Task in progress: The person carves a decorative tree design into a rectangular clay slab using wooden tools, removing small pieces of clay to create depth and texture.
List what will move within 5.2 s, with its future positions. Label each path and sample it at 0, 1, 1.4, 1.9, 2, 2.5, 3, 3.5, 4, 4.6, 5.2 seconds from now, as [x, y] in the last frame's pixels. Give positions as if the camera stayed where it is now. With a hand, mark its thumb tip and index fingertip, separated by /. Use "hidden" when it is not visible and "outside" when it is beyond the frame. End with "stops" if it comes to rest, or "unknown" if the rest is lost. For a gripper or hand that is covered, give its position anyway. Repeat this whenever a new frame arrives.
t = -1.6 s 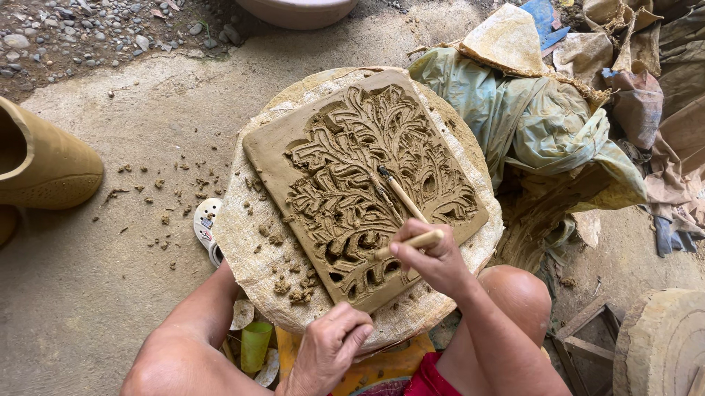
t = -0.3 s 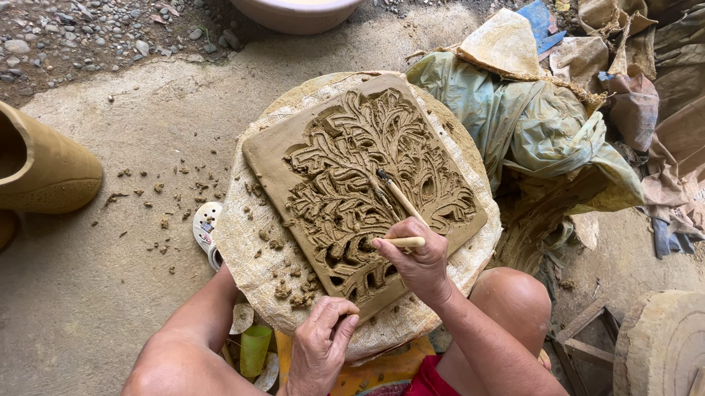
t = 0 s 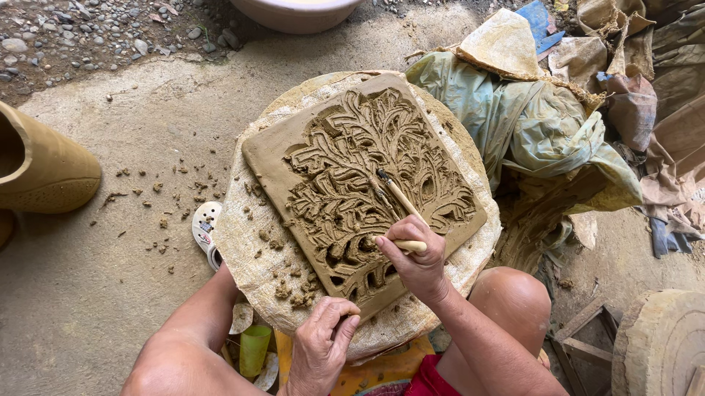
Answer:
light wooden carving tool: [399, 244] [383, 236] [383, 234] [409, 248] [391, 297] [401, 299] [394, 251] [382, 241] [383, 233] [395, 313] [393, 251]
left hand: [359, 316]/[356, 312] [359, 315]/[356, 310] [357, 315]/[356, 309] [356, 313]/[350, 297] [363, 317]/[356, 297] [366, 322]/[361, 319] [341, 309]/[344, 305] [345, 312]/[347, 306] [343, 312]/[348, 303] [371, 322]/[365, 315] [335, 310]/[338, 304]
right hand: [377, 236]/[386, 241] [368, 231]/[377, 236] [366, 230]/[378, 238] [382, 248]/[393, 259] [376, 315]/[385, 306] [389, 319]/[390, 303] [373, 247]/[381, 255] [362, 240]/[378, 244] [364, 237]/[379, 243] [386, 345]/[375, 321] [374, 252]/[383, 254]

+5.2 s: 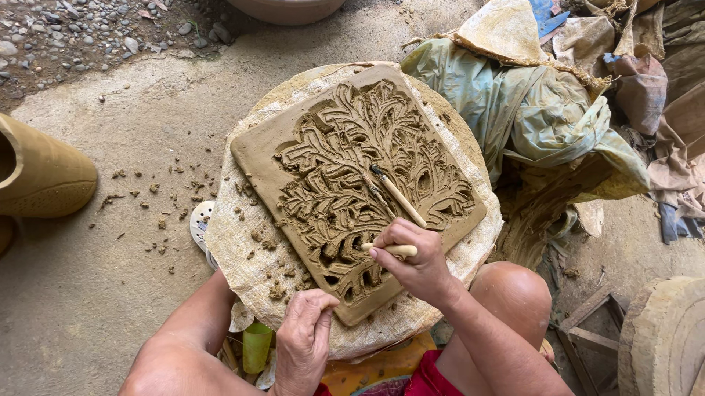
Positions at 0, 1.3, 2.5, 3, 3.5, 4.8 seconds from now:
light wooden carving tool: [390, 250] [390, 312] [410, 246] [403, 251] [401, 258] [412, 316]
left hand: [333, 310]/[335, 304] [369, 324]/[361, 308] [303, 302]/[269, 276] [309, 307]/[264, 272] [308, 320]/[270, 276] [371, 324]/[363, 315]
right hand: [371, 251]/[379, 253] [380, 341]/[374, 324] [390, 240]/[397, 246] [384, 239]/[394, 249] [382, 248]/[396, 256] [397, 320]/[406, 319]

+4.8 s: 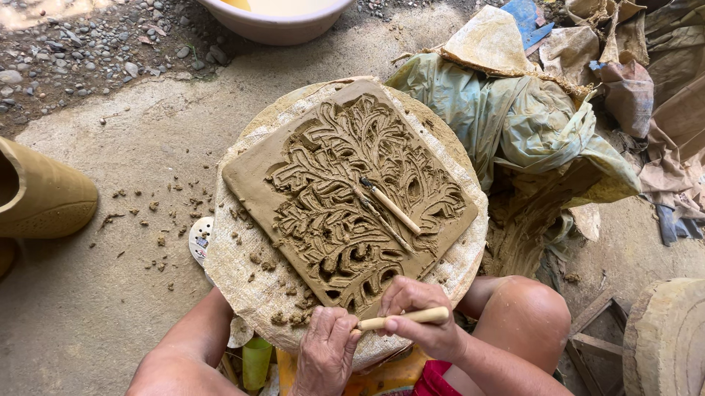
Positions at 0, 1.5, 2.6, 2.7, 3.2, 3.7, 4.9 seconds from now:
light wooden carving tool: [401, 319] [399, 253] [407, 248] [418, 235] [394, 302] [411, 260] [395, 254]
left hand: [363, 329]/[355, 320] [282, 295]/[280, 299] [297, 301]/[293, 306] [300, 301]/[295, 311] [361, 321]/[352, 314] [277, 300]/[284, 295] [297, 292]/[294, 299]
right hand: [386, 323]/[395, 322] [381, 246]/[392, 252] [397, 232]/[406, 242] [409, 225]/[417, 234] [381, 308]/[389, 306] [395, 254]/[407, 262] [381, 247]/[398, 254]

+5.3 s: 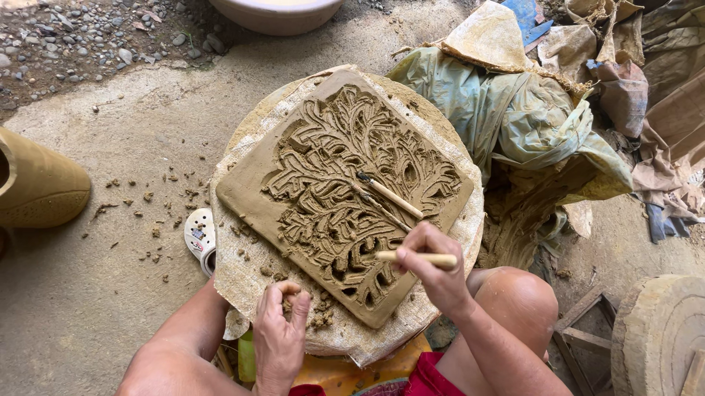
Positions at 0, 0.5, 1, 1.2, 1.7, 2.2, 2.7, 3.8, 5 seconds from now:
light wooden carving tool: [415, 259] [432, 331] [412, 255] [415, 255] [396, 248] [402, 255] [404, 247] [404, 284] [362, 239]
left hand: [309, 294]/[301, 295] [350, 313]/[343, 296] [283, 283]/[287, 282] [287, 283]/[289, 282] [289, 281]/[291, 279] [299, 285]/[300, 285] [307, 288]/[306, 291] [353, 310]/[335, 288] [258, 287]/[275, 292]
right hand: [396, 252]/[402, 261] [429, 328]/[425, 331] [398, 245]/[408, 254] [401, 244]/[411, 253] [385, 238]/[397, 247] [390, 245]/[404, 252] [395, 238]/[406, 250] [384, 283]/[399, 285] [349, 236]/[365, 239]

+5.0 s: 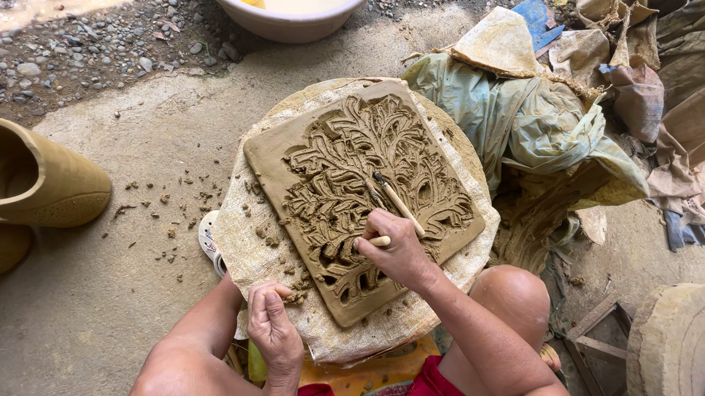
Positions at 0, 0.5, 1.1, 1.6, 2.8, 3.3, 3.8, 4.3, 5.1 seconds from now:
light wooden carving tool: [373, 242] [369, 242] [387, 239] [394, 239] [405, 290] [391, 267] [385, 308] [482, 318] [457, 325]
clay slab with carved tree design: [363, 199] [362, 198] [362, 198] [359, 196] [364, 195] [364, 195] [364, 195] [354, 159] [377, 228]
round turntable covered with woven sack: [357, 218] [356, 217] [356, 217] [353, 215] [362, 213] [362, 213] [362, 213] [353, 175] [365, 243]
left hand: [272, 290]/[289, 295] [271, 276]/[291, 284] [275, 273]/[292, 283] [281, 280]/[295, 289] [359, 303]/[352, 297] [300, 272]/[304, 266] [329, 258]/[320, 259] [327, 252]/[273, 237] [416, 337]/[411, 303]
right hand: [360, 239]/[376, 242] [360, 242]/[369, 243] [371, 233]/[383, 243] [376, 227]/[385, 241] [398, 292]/[401, 294] [387, 263]/[387, 256] [357, 317]/[370, 314] [475, 313]/[473, 284] [431, 332]/[431, 318]

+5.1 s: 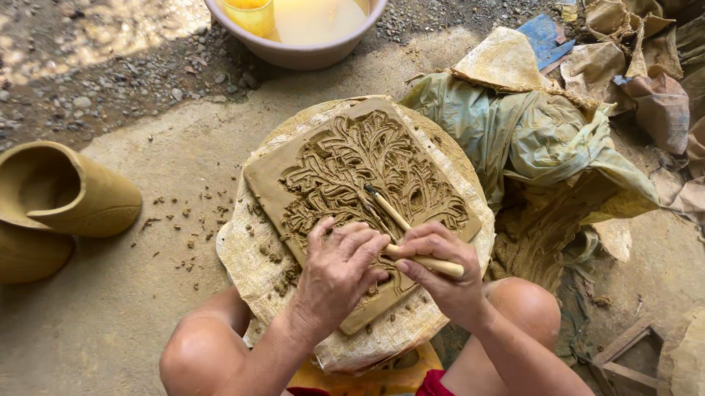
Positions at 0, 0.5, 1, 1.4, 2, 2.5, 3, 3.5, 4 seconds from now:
light wooden carving tool: [424, 260] [312, 140] [324, 141] [326, 141] [323, 139] [325, 142] stops
left hand: [386, 270]/[382, 240] [301, 167]/[289, 157] [312, 167]/[300, 152] stops
right hand: [401, 267]/[400, 253] [381, 249]/[356, 241] [385, 250]/[350, 238] [373, 245]/[354, 230] [377, 250]/[355, 240] [373, 246]/[355, 239] [375, 247]/[354, 239] [371, 244]/[351, 237] [369, 238]/[362, 235]

